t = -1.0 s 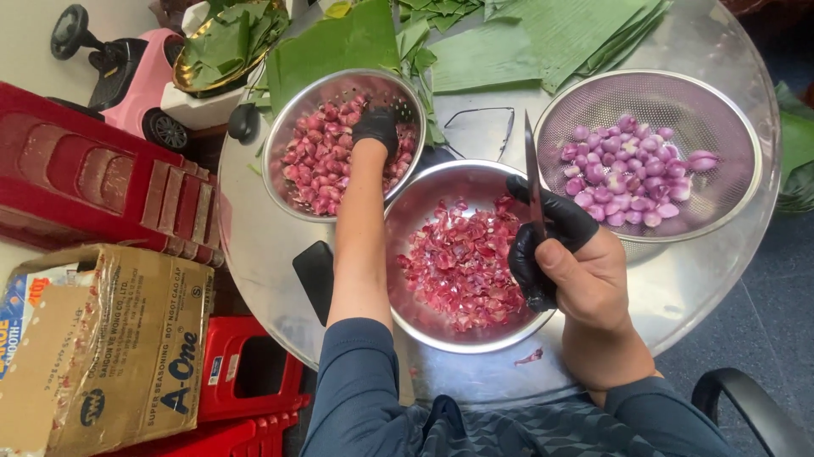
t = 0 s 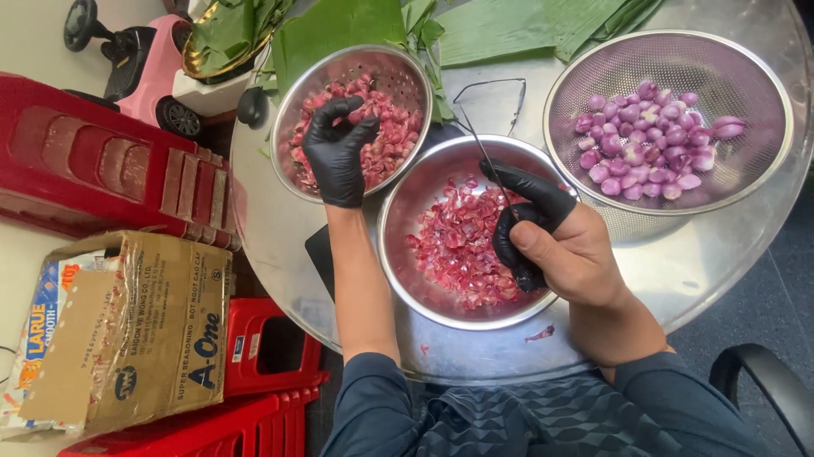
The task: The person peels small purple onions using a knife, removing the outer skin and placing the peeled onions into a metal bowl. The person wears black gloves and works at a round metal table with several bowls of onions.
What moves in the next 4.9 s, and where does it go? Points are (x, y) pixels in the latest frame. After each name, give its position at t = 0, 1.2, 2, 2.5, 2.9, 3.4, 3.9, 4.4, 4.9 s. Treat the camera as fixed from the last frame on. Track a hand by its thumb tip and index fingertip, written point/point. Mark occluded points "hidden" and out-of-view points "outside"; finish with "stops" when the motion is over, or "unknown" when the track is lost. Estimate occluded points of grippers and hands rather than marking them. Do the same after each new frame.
small kitchen knife: (495, 178) (502, 175) (513, 182) (504, 184) (494, 192) (437, 205) (408, 218) (419, 207) (413, 206)
small unpeeled purple onion: hidden hidden hidden hidden (324, 148) (400, 196) (417, 204) stops
left hand: (379, 112)/(354, 107) (364, 145)/(367, 135) (349, 143)/(347, 128) (336, 129)/(338, 143) (342, 149)/(328, 128) (415, 199)/(391, 164) (417, 204)/(399, 188) (419, 206)/(408, 191) (417, 209)/(407, 192)
right hand: (516, 233)/(494, 217) (517, 219)/(493, 227) (528, 220)/(506, 240) (523, 227)/(504, 242) (515, 232)/(497, 249) (473, 243)/(448, 232) (449, 251)/(435, 254) (448, 240)/(428, 207) (440, 239)/(422, 194)

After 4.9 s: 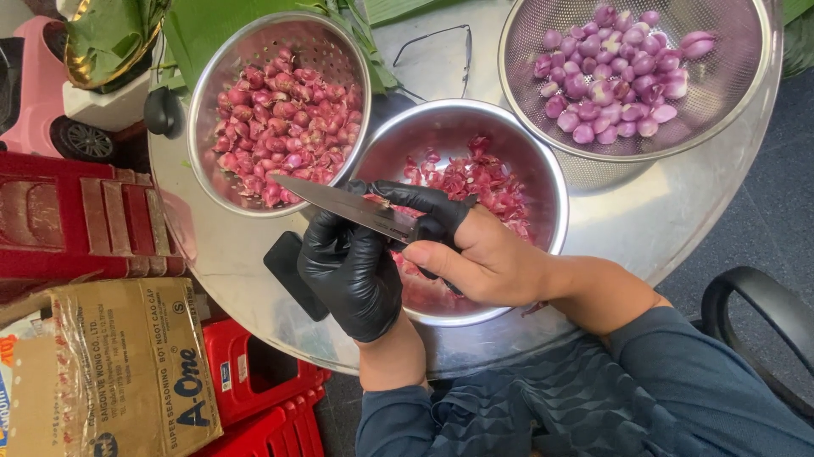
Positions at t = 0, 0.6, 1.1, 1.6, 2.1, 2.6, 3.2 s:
small kitchen knife: (366, 215) (377, 195) (378, 184) (367, 210) (368, 208) (376, 200) (385, 178)
small unpeeled purple onion: (374, 203) (385, 208) (364, 206) (369, 201) (378, 201) (392, 205) (398, 198)
left hand: (372, 213)/(355, 195) (397, 217)/(368, 197) (361, 214)/(338, 192) (361, 213)/(342, 188) (371, 209)/(363, 193) (397, 210)/(381, 195) (402, 209)/(379, 191)
right hand: (409, 250)/(374, 196) (417, 235)/(393, 198) (424, 225)/(404, 235) (409, 246)/(374, 186) (410, 246)/(378, 192) (415, 241)/(395, 192) (424, 228)/(422, 200)

